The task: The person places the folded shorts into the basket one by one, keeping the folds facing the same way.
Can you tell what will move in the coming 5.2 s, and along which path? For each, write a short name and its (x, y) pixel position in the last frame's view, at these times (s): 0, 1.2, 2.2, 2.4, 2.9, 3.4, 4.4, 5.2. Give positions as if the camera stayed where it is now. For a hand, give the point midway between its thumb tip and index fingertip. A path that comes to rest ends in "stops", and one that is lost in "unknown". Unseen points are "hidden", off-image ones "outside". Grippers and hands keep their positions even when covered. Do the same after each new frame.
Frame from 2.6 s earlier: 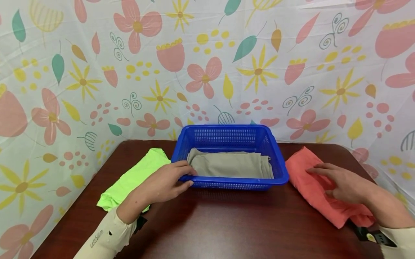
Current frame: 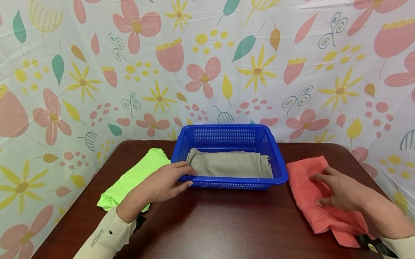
folded coral shorts: (321, 197) (318, 205) (306, 213) (303, 214) (299, 218) (297, 220) (288, 225) (277, 229)
right hand: (320, 192) (314, 201) (308, 206) (310, 210) (308, 215) (307, 218) (304, 225) (293, 229)

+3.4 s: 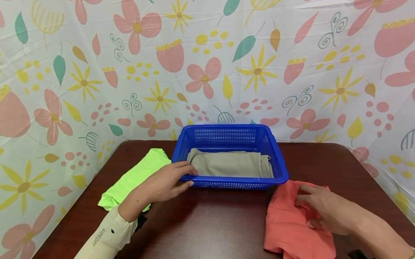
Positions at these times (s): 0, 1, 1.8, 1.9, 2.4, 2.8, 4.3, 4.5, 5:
folded coral shorts: (298, 219) (288, 225) (277, 228) (275, 228) (269, 230) (266, 230) (255, 230) (253, 229) (246, 229)
right hand: (307, 218) (304, 225) (294, 229) (290, 228) (283, 227) (280, 228) (268, 227) (266, 228) (259, 227)

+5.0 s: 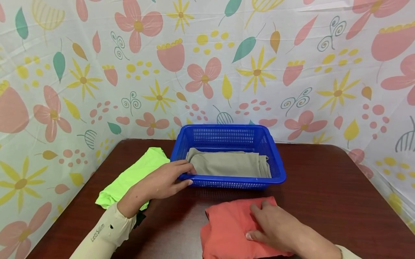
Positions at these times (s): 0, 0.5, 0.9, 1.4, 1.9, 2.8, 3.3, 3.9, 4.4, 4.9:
folded coral shorts: (244, 228) (239, 227) (237, 225) (232, 225) stops
right hand: (256, 226) (251, 225) (248, 224) (243, 222) (240, 223) (239, 222) (239, 222) (242, 225) (248, 226) (255, 221)

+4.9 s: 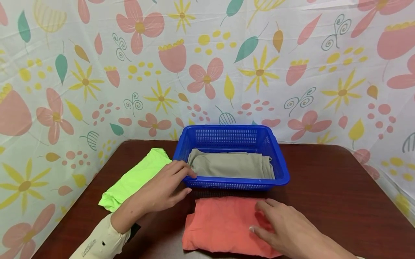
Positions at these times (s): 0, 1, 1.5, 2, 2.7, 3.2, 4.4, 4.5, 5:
left hand: (200, 184) (199, 201) (202, 206) (204, 207) (208, 205) (211, 206) (211, 218) (211, 219) (210, 223)
right hand: (258, 223) (268, 218) (271, 217) (269, 211) (265, 212) (264, 210) (268, 221) stops

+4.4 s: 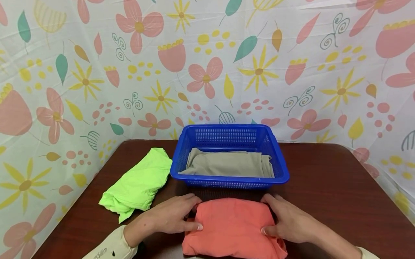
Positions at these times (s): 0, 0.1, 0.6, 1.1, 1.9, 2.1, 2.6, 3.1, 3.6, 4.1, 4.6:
folded coral shorts: (233, 227) (233, 228) (233, 228) (233, 230) (232, 233) (232, 235) (233, 236) (233, 236) (233, 237) (232, 241) (232, 242)
left hand: (210, 217) (210, 218) (210, 222) (211, 219) (213, 227) (214, 230) (217, 232) (217, 234) (220, 236) (216, 247) (219, 250)
right hand: (267, 219) (267, 220) (266, 219) (263, 222) (259, 222) (259, 227) (258, 231) (258, 231) (259, 233) (259, 240) (252, 242)

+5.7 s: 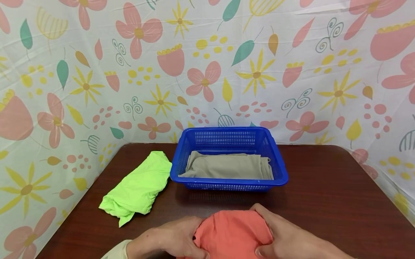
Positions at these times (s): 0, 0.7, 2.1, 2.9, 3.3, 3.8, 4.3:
folded coral shorts: (233, 241) (232, 234) (233, 216) (236, 196) (237, 182) (239, 166) (240, 153)
left hand: (216, 251) (218, 235) (218, 211) (218, 193) (220, 182) (221, 167) (225, 155)
right hand: (257, 237) (259, 228) (262, 204) (265, 185) (267, 176) (266, 160) (265, 147)

